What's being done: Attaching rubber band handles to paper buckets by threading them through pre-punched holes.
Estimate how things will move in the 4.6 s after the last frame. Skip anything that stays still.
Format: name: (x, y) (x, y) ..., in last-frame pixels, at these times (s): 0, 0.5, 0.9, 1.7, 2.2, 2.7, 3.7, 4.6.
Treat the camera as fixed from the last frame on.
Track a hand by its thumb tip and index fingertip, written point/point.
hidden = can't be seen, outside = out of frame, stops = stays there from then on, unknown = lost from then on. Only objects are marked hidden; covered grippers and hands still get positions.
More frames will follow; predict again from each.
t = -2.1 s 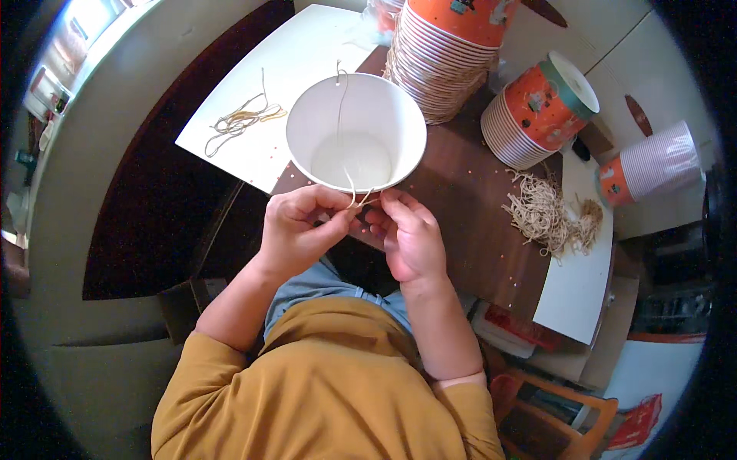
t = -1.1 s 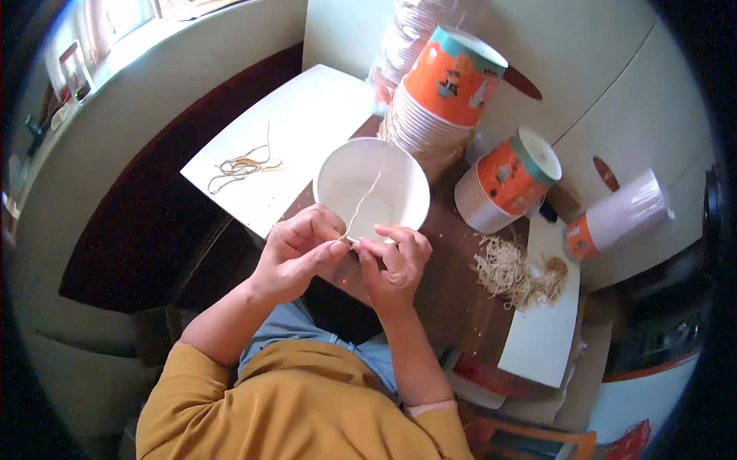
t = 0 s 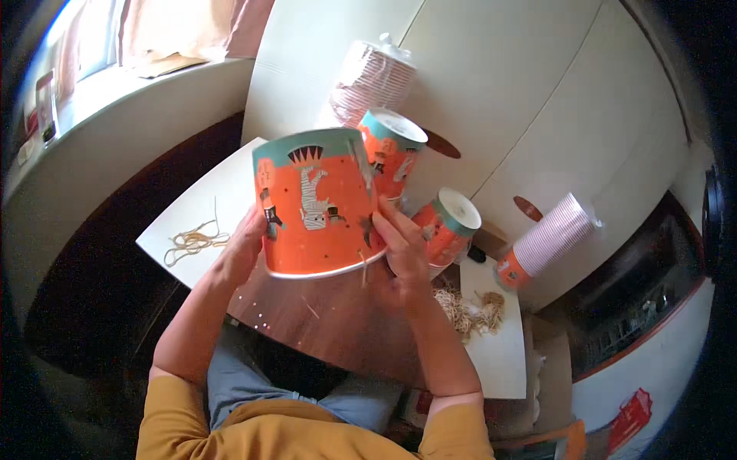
orange paper bucket: (320, 204) (407, 101) (404, 155) (386, 156) stops
orange paper bucket: (446, 227) (446, 227) (446, 227) (441, 225) (472, 202) (521, 199) (365, 296) (365, 296)
left hand: (258, 208)/(282, 193) (392, 127)/(364, 68) (395, 179)/(366, 130) (428, 266)/(402, 222) (437, 264)/(413, 214) (417, 255)/(403, 220) (324, 256)/(319, 247) (438, 286)/(442, 266)
right hand: (374, 250)/(380, 214) (418, 131)/(443, 103) (401, 187)/(418, 168) (449, 216)/(460, 212) (490, 185)/(499, 184) (561, 230)/(559, 228) (438, 300)/(441, 298) (507, 242)/(500, 247)

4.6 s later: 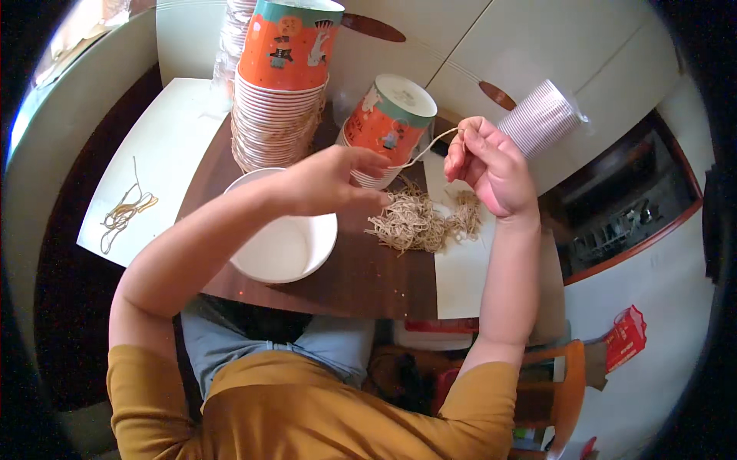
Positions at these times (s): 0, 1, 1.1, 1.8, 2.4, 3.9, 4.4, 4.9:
orange paper bucket: (282, 232) (282, 232) (282, 232) (282, 232) (282, 232) (305, 255) stops
tan rubber band: (428, 147) (316, 236) (316, 234) (307, 236) (302, 233) (267, 224) (263, 235) (261, 234)
left hand: (382, 195)/(387, 167) (316, 251)/(312, 259) (311, 252)/(308, 258) (280, 256)/(288, 224) (287, 246)/(283, 235) (237, 225)/(244, 219) (239, 237)/(243, 228) (241, 238)/(246, 229)
right hand: (472, 126)/(462, 134) (315, 241)/(300, 203) (313, 242)/(299, 209) (311, 239)/(309, 236) (304, 241)/(304, 229) (265, 223)/(266, 230) (266, 234)/(269, 241) (266, 234)/(269, 241)

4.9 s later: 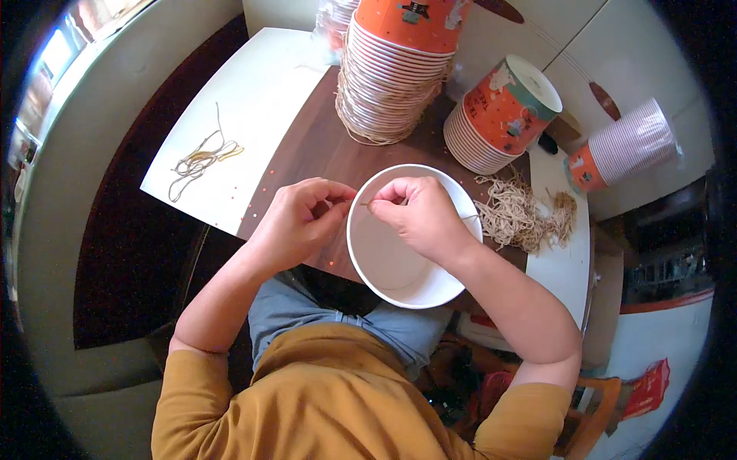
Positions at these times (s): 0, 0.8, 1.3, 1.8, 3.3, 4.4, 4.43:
orange paper bucket: (413, 237) (413, 236) (417, 237) (416, 240) (368, 170) stops
tan rubber band: (367, 205) (363, 204) (358, 207) (365, 235) (354, 255) (359, 236) (357, 237)
left hand: (344, 207)/(350, 197) (345, 209)/(350, 198) (348, 214)/(350, 207) (335, 219)/(338, 222) (365, 247)/(368, 235) (345, 240)/(345, 224) (344, 241)/(346, 226)
right hand: (374, 206)/(374, 213) (367, 205)/(371, 214) (364, 205)/(368, 212) (388, 331)/(410, 238) (345, 287)/(344, 282) (369, 246)/(372, 236) (367, 246)/(371, 237)

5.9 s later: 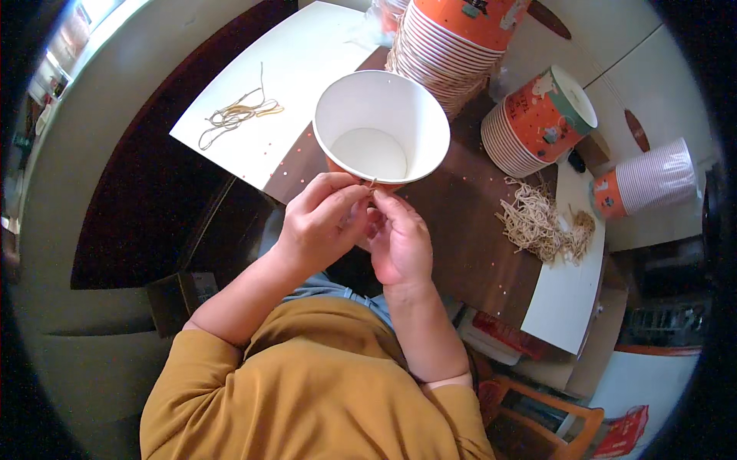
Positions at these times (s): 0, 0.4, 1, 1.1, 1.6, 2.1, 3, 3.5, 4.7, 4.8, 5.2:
orange paper bucket: (380, 130) (377, 128) (373, 124) (375, 121) (372, 133) (416, 162) (427, 173) stops
tan rubber band: (372, 187) (373, 189) (375, 187) (369, 178) (376, 221) (395, 239) (440, 176) (409, 144) (423, 165) (420, 156) (431, 182)
left hand: (360, 202)/(365, 188) (359, 206)/(365, 195) (358, 201)/(356, 199) (354, 202)/(356, 200) (369, 247)/(364, 251) (333, 273)/(336, 270) (394, 139)/(381, 170) (418, 128)/(415, 170) (409, 159)/(410, 149) (413, 150)/(407, 144) (415, 114)/(402, 120)
right hand: (380, 190)/(375, 187) (390, 187)/(381, 185) (395, 178)/(388, 173) (397, 189)/(405, 175) (374, 202)/(376, 197) (463, 217)/(462, 212) (512, 174)/(517, 167) (417, 146)/(402, 153) (421, 158)/(421, 163) (423, 154)/(428, 153) (433, 131)/(433, 122)

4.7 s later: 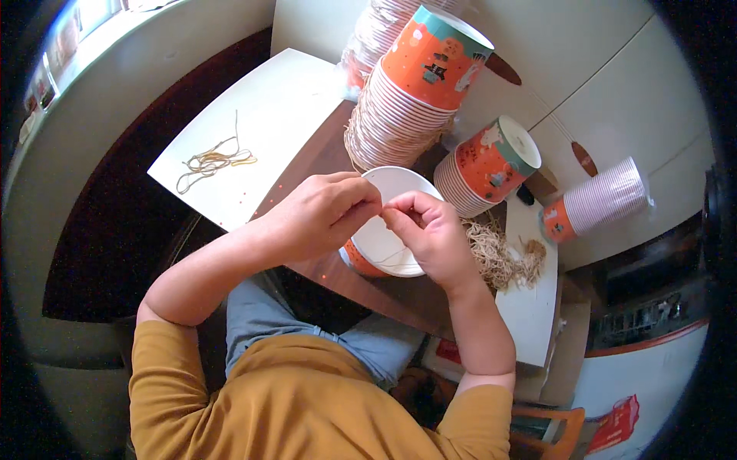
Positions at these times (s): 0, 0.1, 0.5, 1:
orange paper bucket: (389, 224) (389, 224) (389, 224) (406, 249)
tan rubber band: (383, 219) (381, 212) (390, 231) (409, 269)
left hand: (372, 215)/(373, 206) (375, 208)/(370, 201) (376, 173)/(365, 177) (354, 223)/(360, 213)
right hand: (382, 212)/(382, 216) (383, 209)/(388, 208) (392, 188)/(392, 181) (379, 215)/(376, 222)

